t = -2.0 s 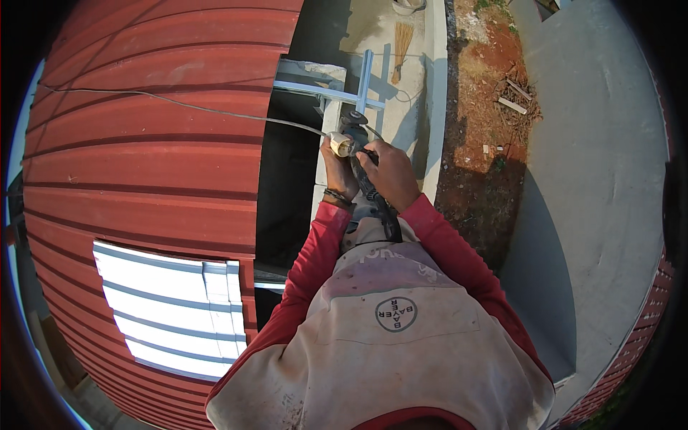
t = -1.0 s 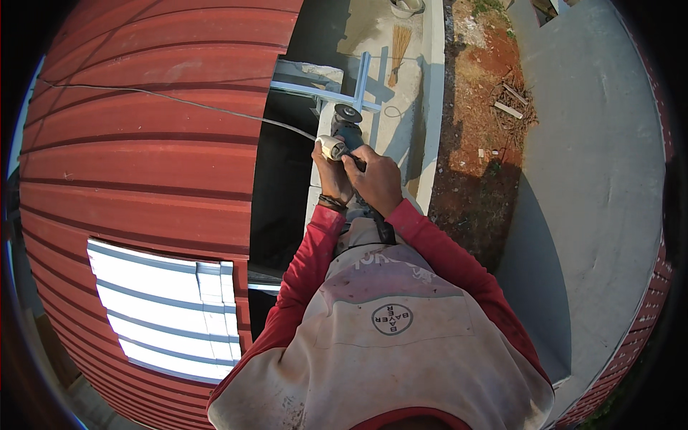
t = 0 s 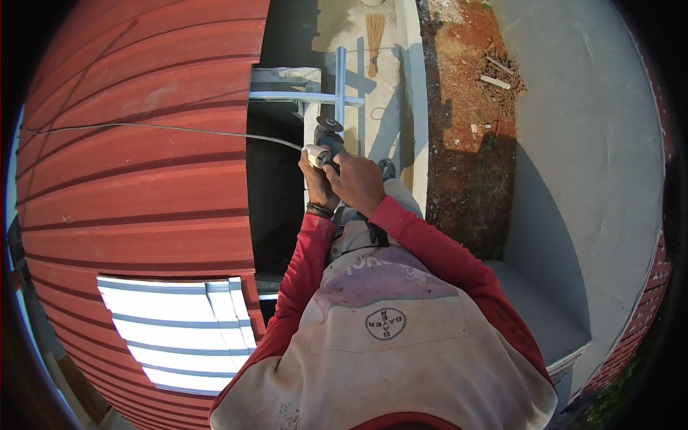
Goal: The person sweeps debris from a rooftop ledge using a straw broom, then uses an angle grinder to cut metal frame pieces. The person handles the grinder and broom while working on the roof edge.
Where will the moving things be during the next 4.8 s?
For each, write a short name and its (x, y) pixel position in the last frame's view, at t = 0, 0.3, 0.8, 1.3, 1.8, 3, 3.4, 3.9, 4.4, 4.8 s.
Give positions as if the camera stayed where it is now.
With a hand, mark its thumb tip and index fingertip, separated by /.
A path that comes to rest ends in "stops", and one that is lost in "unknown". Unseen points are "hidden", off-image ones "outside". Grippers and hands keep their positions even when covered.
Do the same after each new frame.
teal angle grinder: (332, 143) (330, 142) (334, 143) (332, 141) (325, 142) (484, 113) (404, 89) (376, 106) (373, 114) (367, 117)
white extension socket with grey cord: (317, 156) (315, 156) (313, 155) (312, 153) (303, 156) (304, 185) (315, 163) stops
left hand: (300, 152)/(325, 149) (299, 152)/(323, 151) (297, 152)/(319, 149) (295, 150)/(319, 151) (292, 156)/(311, 155) (337, 173)/(328, 180) (406, 102)/(400, 118) (373, 110)/(383, 131) (372, 115)/(374, 138) (368, 129)/(365, 139)
right hand: (329, 168)/(340, 169) (326, 171)/(338, 169) (321, 171)/(334, 169) (321, 169)/(331, 168) (312, 164)/(323, 165) (484, 101)/(485, 106) (409, 78)/(406, 91) (392, 94)/(376, 105) (385, 103)/(372, 115) (362, 120)/(365, 127)

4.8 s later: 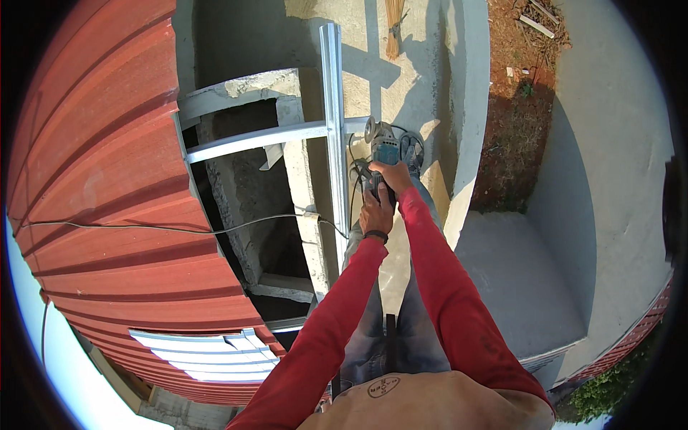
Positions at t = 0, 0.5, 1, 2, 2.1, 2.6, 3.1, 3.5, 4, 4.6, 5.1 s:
teal angle grinder: (384, 157) (372, 150) (372, 146) (366, 138) (376, 139) (372, 137) (370, 146) (372, 149) (367, 149) (377, 174) (435, 132)
left hand: (384, 191)/(380, 197) (385, 236)/(380, 229) (368, 162)/(370, 177) (368, 157)/(364, 170) (371, 154)/(371, 171) (368, 155)/(370, 169) (365, 163)/(376, 176) (367, 168)/(371, 174) (365, 171)/(368, 175) (375, 197)/(371, 195) (406, 227)/(404, 234)
right hand: (375, 165)/(380, 170) (364, 159)/(367, 158) (363, 157)/(367, 160) (359, 152)/(364, 156) (364, 150)/(371, 158) (362, 149)/(366, 152) (360, 159)/(365, 159) (362, 161)/(366, 161) (359, 162)/(364, 159) (366, 183)/(369, 177) (424, 148)/(438, 132)

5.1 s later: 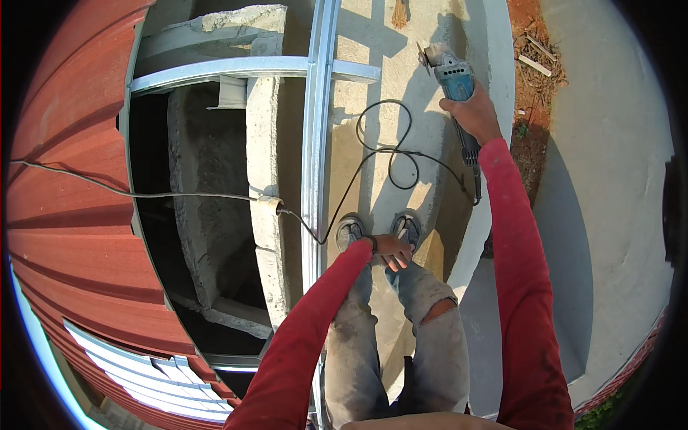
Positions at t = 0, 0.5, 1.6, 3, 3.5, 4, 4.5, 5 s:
teal angle grinder: (457, 86) (372, 117) (336, 105) (336, 103) (327, 99) stops
left hand: (408, 238)/(403, 250) (361, 155)/(355, 139) (351, 139)/(324, 120) (353, 135)/(325, 117) (340, 133)/(312, 116) (336, 134)/(306, 114) (344, 135)/(317, 114) (337, 134)/(315, 118)
right hand: (442, 105)/(459, 92) (358, 127)/(371, 114) (326, 118)/(345, 100) (325, 116)/(341, 94) (324, 116)/(342, 95) (322, 116)/(337, 96) stops

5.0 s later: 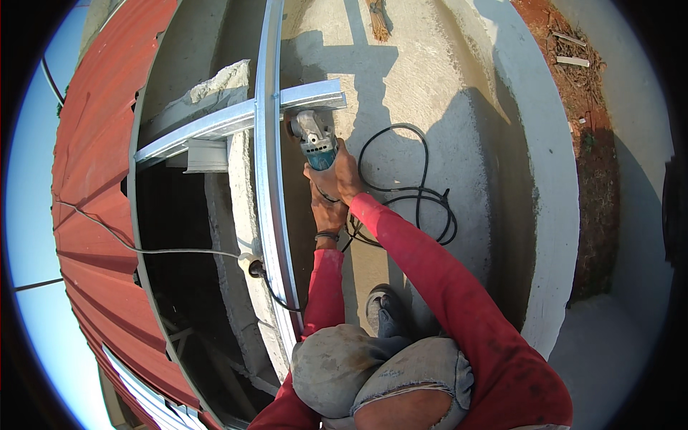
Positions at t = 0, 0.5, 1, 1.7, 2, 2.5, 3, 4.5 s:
teal angle grinder: (319, 153) (320, 154) (322, 154) (322, 152) (344, 155) (368, 153) (344, 175) (348, 191)
left hand: (345, 187)/(317, 173) (346, 189)/(322, 173) (349, 192)/(324, 175) (353, 191)/(325, 176) (364, 198)/(336, 186) (388, 197)/(363, 186) (368, 207)/(344, 204) (369, 220)/(348, 216)
right hand: (307, 167)/(331, 143) (308, 167)/(332, 143) (310, 167)/(334, 145) (313, 167)/(336, 148) (332, 169)/(356, 159) (351, 164)/(384, 161) (395, 108)/(418, 108) (299, 104)/(310, 79)

